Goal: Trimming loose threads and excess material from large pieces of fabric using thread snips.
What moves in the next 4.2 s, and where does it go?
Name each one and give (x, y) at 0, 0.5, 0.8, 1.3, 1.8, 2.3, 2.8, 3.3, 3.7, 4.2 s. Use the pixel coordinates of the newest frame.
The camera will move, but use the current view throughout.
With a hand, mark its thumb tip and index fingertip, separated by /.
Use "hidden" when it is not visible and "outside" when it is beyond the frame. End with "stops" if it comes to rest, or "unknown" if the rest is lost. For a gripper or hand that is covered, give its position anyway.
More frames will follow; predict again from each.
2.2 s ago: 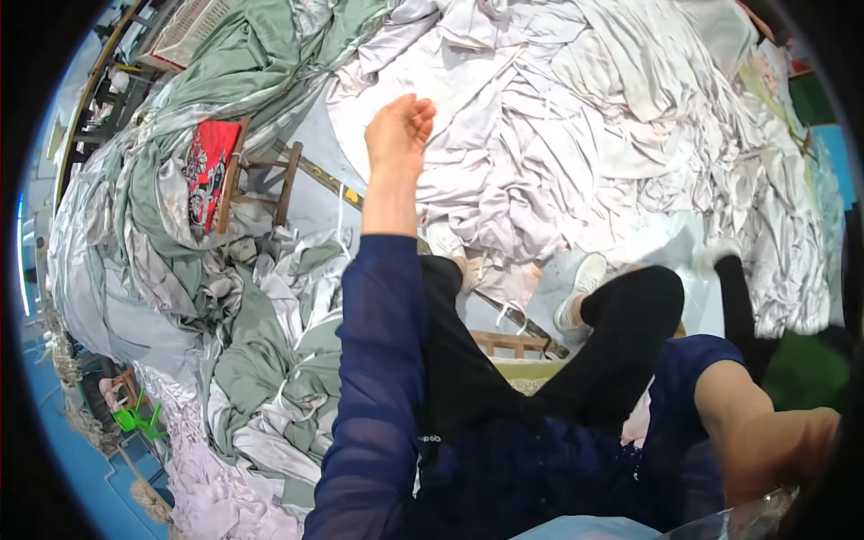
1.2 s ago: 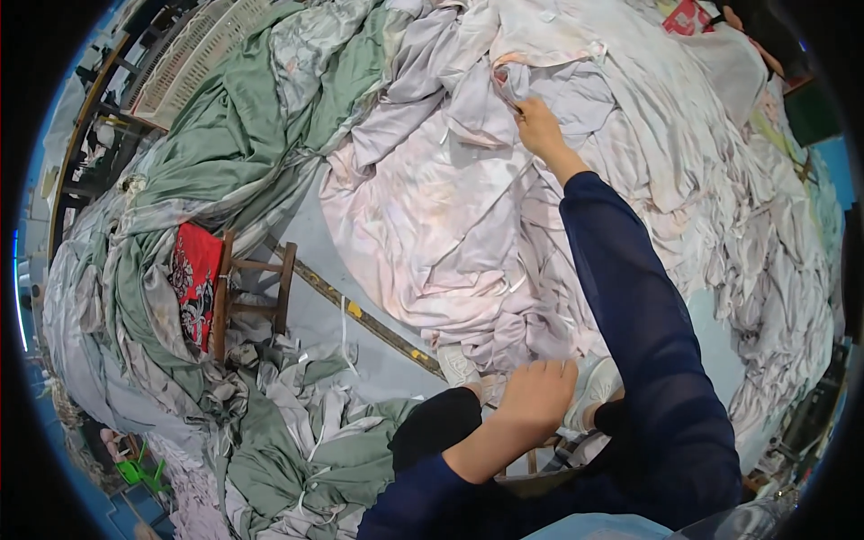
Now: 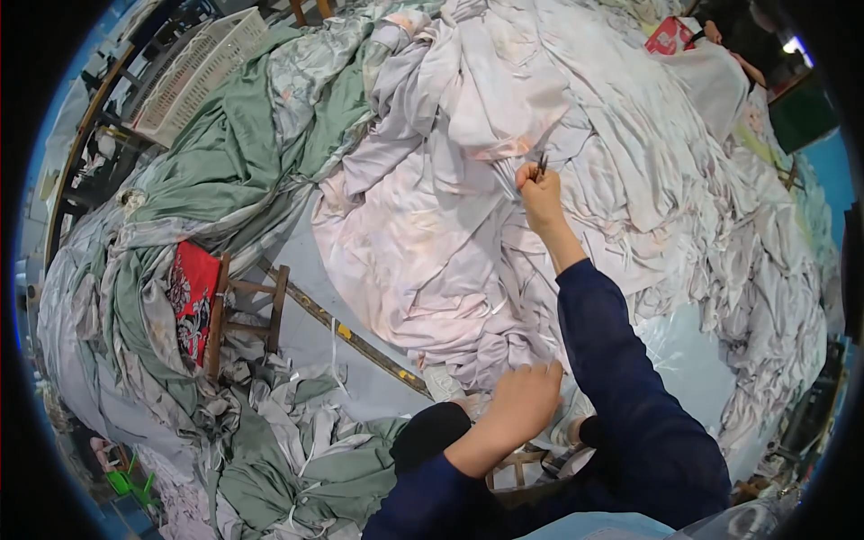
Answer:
black thread snips: (541, 166) (639, 490) outside outside (640, 529) (565, 484) (546, 492) outside (560, 487) (558, 495)
pale pink printed fabric piece: (489, 108) (524, 343) (566, 431) outside (493, 420) (445, 456) (452, 493) outside (464, 499) (472, 505)
left hand: (557, 396)/(551, 373) (531, 316)/(549, 315) (597, 433)/(590, 406) outside (410, 506)/(417, 494) (409, 516)/(406, 510) (484, 529)/(471, 527) outside (434, 535)/(429, 531) (488, 535)/(479, 534)
right hand: (523, 183)/(520, 185) (610, 500)/(620, 504) outside outside outside (553, 486)/(547, 482) (530, 492)/(532, 486) outside (542, 495)/(546, 489) (542, 497)/(547, 491)

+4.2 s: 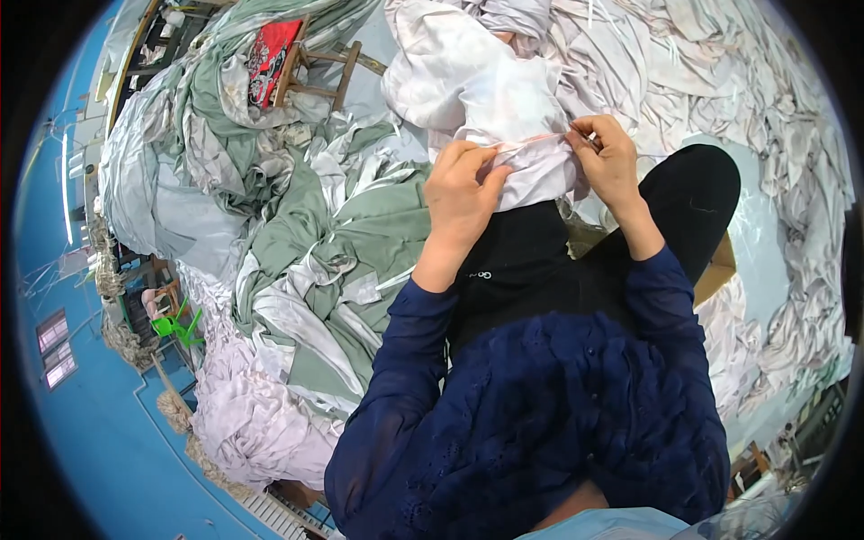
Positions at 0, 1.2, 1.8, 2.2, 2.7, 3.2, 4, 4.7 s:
black thread snips: (590, 138) hidden (538, 151) (536, 148) (538, 152) (539, 152) (542, 154) (531, 166)
left hand: (505, 167)/(493, 155) (451, 174)/(455, 190) (462, 201)/(455, 205) (482, 172)/(476, 177) (458, 174)/(461, 183) (486, 176)/(478, 176) (432, 191)/(420, 190) (497, 158)/(497, 161)

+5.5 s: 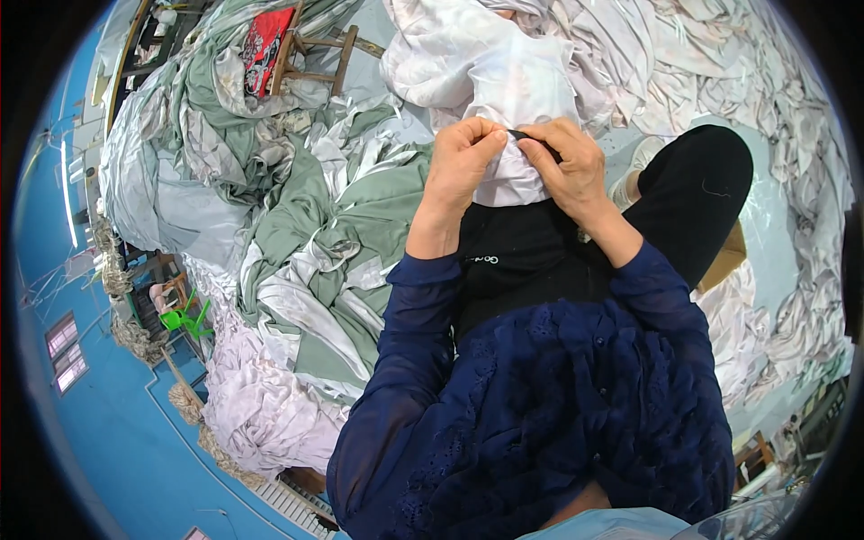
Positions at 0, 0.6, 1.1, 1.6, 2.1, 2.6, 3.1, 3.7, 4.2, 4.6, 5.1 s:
black thread snips: (535, 142) (545, 137) (566, 178) (552, 157) (559, 187) (559, 187) (560, 186) (561, 187) (577, 182) (596, 165) (615, 150)
pale pink printed fabric piece: (491, 78) (484, 75) (486, 88) (488, 80) (493, 87) (496, 84) (496, 86) (496, 89) (495, 92) (499, 94) (510, 95)
left hand: (503, 134)/(506, 139) (473, 169)/(471, 167) (487, 206)/(482, 206) (495, 164)/(485, 151) (501, 185)/(498, 178) (506, 179)/(516, 171) (504, 178)/(507, 175) (507, 197)/(505, 193) (420, 219)/(418, 220) (343, 234)/(339, 234) (384, 236)/(383, 238)
right hand: (527, 144)/(527, 130) (532, 150)/(533, 126) (566, 178)/(557, 165) (547, 166)/(546, 143) (570, 185)/(562, 175) (568, 190)/(560, 172) (566, 189)/(560, 173) (571, 191)/(557, 171) (571, 184)/(569, 177) (581, 170)/(581, 166) (596, 156)/(596, 156)

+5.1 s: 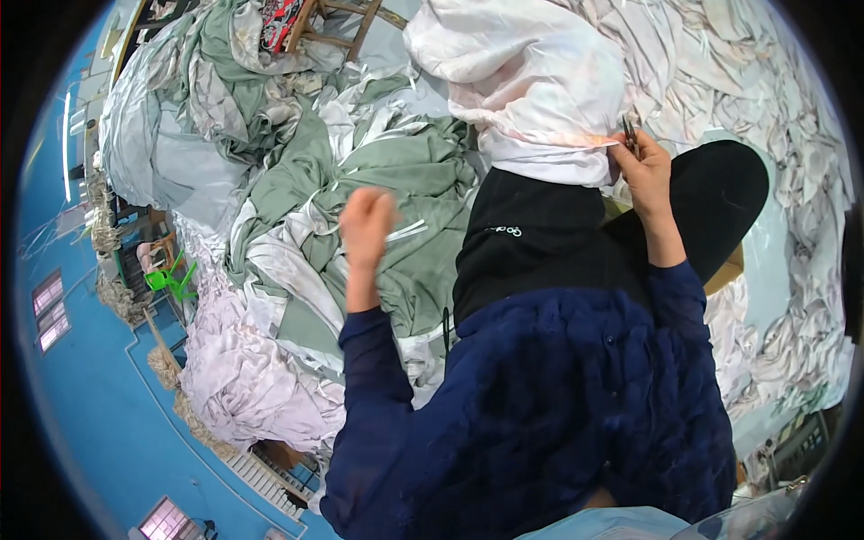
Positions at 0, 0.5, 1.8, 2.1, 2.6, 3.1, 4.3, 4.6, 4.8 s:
black thread snips: (630, 139) (627, 141) (634, 140) (632, 139) (629, 140) (624, 146) (580, 155) (565, 162) (562, 162)
left hand: (386, 203)/(385, 204) (548, 167)/(533, 162) (449, 138)/(441, 137) (504, 140)/(493, 128) (543, 131)/(537, 130) (549, 127)/(540, 131) (536, 149)/(535, 149) (535, 156)/(533, 156) (534, 157)/(533, 155)
right hand: (612, 143)/(611, 143) (606, 146)/(606, 146) (611, 145)/(614, 143) (612, 146)/(614, 146) (610, 147)/(613, 149) (606, 150)/(612, 151) (577, 163)/(576, 144) (574, 175)/(576, 151) (572, 176)/(571, 153)

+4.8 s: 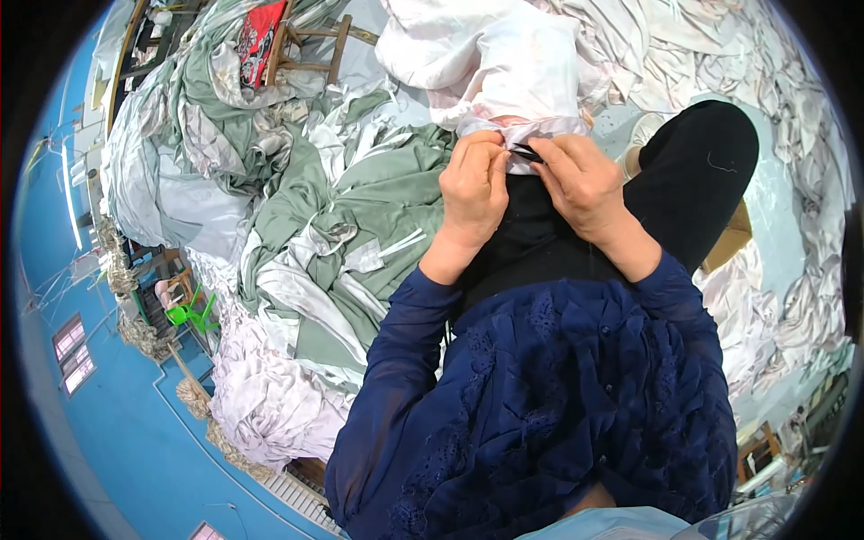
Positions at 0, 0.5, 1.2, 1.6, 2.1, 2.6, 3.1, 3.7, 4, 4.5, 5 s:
black thread snips: (529, 153) (523, 151) (528, 149) (529, 143) (521, 149) (523, 146) (514, 149) (509, 147) (514, 147) (534, 149) (518, 150)
left hand: (502, 152)/(499, 150) (503, 153)/(500, 151) (498, 153)/(495, 151) (503, 148)/(492, 140) (492, 149)/(493, 144) (495, 148)/(496, 144) (493, 152)/(491, 149) (493, 157)/(491, 154) (493, 158)/(491, 156) (501, 152)/(491, 131) (486, 154)/(485, 151)
right hand: (543, 164)/(535, 142) (540, 164)/(531, 141) (540, 158)/(533, 138) (540, 156)/(537, 130) (535, 160)/(527, 136) (538, 159)/(529, 134) (534, 161)/(523, 140) (529, 159)/(518, 140) (531, 159)/(522, 138) (540, 159)/(537, 136) (532, 162)/(525, 138)

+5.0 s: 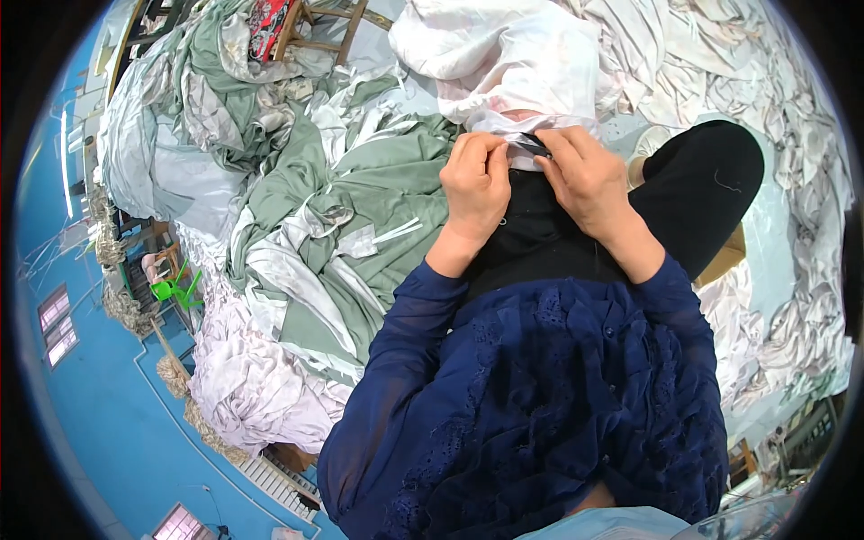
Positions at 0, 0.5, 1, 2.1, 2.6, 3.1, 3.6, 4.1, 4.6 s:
black thread snips: (535, 146) (526, 149) (520, 147) (563, 122) (563, 130) (598, 102) (539, 113) (520, 117) (523, 115)
left hand: (501, 146)/(500, 143) (506, 156)/(503, 156) (514, 163)/(513, 162) (500, 141)/(484, 135) (484, 138)/(480, 145) (503, 126)/(494, 133) (504, 126)/(498, 128) (504, 127)/(498, 130) (506, 130)/(498, 135)
right hand: (547, 159)/(543, 134) (541, 164)/(535, 139) (538, 162)/(529, 137) (560, 131)/(567, 113) (554, 133)/(564, 115) (592, 107)/(597, 97) (547, 130)/(544, 104) (543, 131)/(530, 110) (544, 131)/(529, 110)

